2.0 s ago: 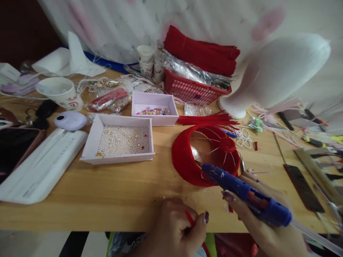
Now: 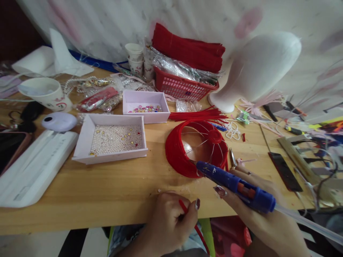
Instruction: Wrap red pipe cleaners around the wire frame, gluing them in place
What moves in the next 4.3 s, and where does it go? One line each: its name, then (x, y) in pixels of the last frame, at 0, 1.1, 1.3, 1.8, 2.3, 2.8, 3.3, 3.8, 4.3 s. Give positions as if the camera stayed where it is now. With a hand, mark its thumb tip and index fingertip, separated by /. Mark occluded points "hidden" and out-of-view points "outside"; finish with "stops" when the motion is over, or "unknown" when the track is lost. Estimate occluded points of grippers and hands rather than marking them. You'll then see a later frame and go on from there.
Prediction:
blue hot glue gun: (236, 187) (274, 209) (275, 209) (279, 209) (281, 210) (280, 212) (304, 212) (291, 178) (283, 176)
long red pipe cleaner: (196, 228) (203, 220) (202, 218) (203, 217) (202, 217) (202, 217) (202, 218) (213, 223) (231, 229)
left hand: (194, 199)/(178, 224) (195, 196)/(188, 219) (195, 195)/(188, 218) (195, 194)/(188, 218) (194, 194)/(188, 218) (195, 195)/(188, 218) (195, 196)/(188, 219) (202, 203)/(192, 230) (216, 220)/(207, 237)
right hand: (211, 183)/(226, 196) (247, 202)/(252, 212) (248, 203)/(253, 213) (249, 201)/(257, 213) (252, 202)/(256, 212) (250, 205)/(257, 215) (271, 202)/(269, 207) (273, 170)/(267, 174) outside/(259, 224)

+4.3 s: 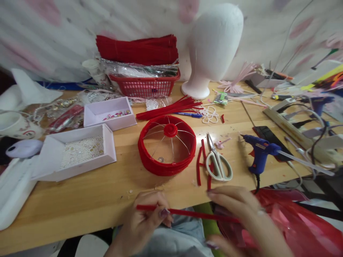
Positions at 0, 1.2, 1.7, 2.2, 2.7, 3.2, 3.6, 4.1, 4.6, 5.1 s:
long red pipe cleaner: (188, 213) (182, 169) (179, 173) (178, 174) (180, 172) (181, 172) (199, 174) (203, 156) (196, 154) (192, 159)
left hand: (165, 207)/(168, 226) (149, 179)/(140, 155) (155, 180)/(140, 153) (156, 182)/(141, 154) (156, 182)/(150, 161) (159, 183)/(158, 161) (158, 181)/(157, 162) (156, 179)/(156, 161) (156, 181)/(159, 159) (154, 178)/(142, 152)
right hand: (216, 237)/(213, 202) (188, 172)/(184, 172) (186, 178)/(181, 177) (184, 177)/(181, 176) (183, 172)/(182, 172) (182, 173)/(180, 172) (190, 172)/(189, 160) (209, 160)/(189, 159) (210, 158)/(185, 158) (204, 159)/(183, 160)

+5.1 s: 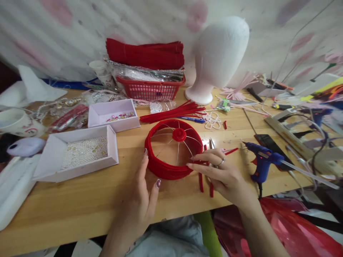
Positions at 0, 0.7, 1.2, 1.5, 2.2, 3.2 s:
long red pipe cleaner: (197, 165) (193, 174) (197, 176) (196, 175) (197, 177) (196, 173)
left hand: (156, 183)/(146, 156) (137, 169)/(141, 152) (147, 178)/(146, 154) (147, 182)/(138, 156) (152, 178)/(147, 153) (134, 184)/(137, 190)
right hand: (208, 165)/(187, 166) (196, 178)/(180, 178) (198, 182)/(179, 179) (199, 180)/(179, 178) (198, 180)/(182, 178) (201, 176)/(191, 173)

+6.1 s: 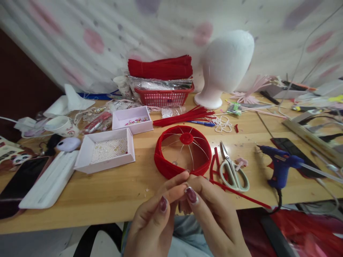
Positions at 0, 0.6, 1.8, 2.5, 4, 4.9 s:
left hand: (167, 198)/(182, 188) (164, 185)/(156, 163) (160, 174)/(163, 151) (156, 165)/(174, 147) (158, 174)/(166, 153) (159, 173)/(166, 154)
right hand: (187, 191)/(184, 210) (205, 166)/(205, 155) (189, 168)/(184, 163) (184, 162)/(181, 163) (182, 160)/(179, 162) (182, 161)/(175, 158)

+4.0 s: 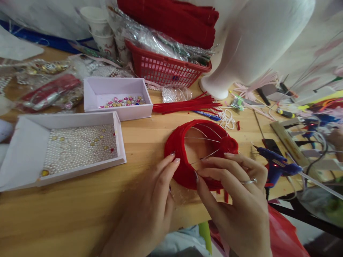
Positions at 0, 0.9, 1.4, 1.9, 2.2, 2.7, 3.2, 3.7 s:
round wire frame wrapped in red: (199, 154) (198, 155) (198, 155) (202, 156) (205, 157) (211, 161) stops
long red pipe cleaner: (228, 190) (228, 190) (228, 190) (228, 190) (228, 190) (238, 192) (239, 190) (237, 188)
left hand: (164, 186)/(179, 160) (166, 186)/(178, 161) (171, 188)/(180, 162) (169, 188)/(186, 162) (167, 184)/(186, 161) (188, 194)/(201, 178) (199, 186)/(208, 179) (167, 181)/(186, 161)
right hand: (202, 172)/(199, 176) (202, 174)/(194, 171) (199, 177)/(192, 171) (245, 181)/(245, 177) (245, 173)/(245, 165) (236, 190)/(230, 185) (233, 187)/(220, 183) (230, 186)/(227, 184)

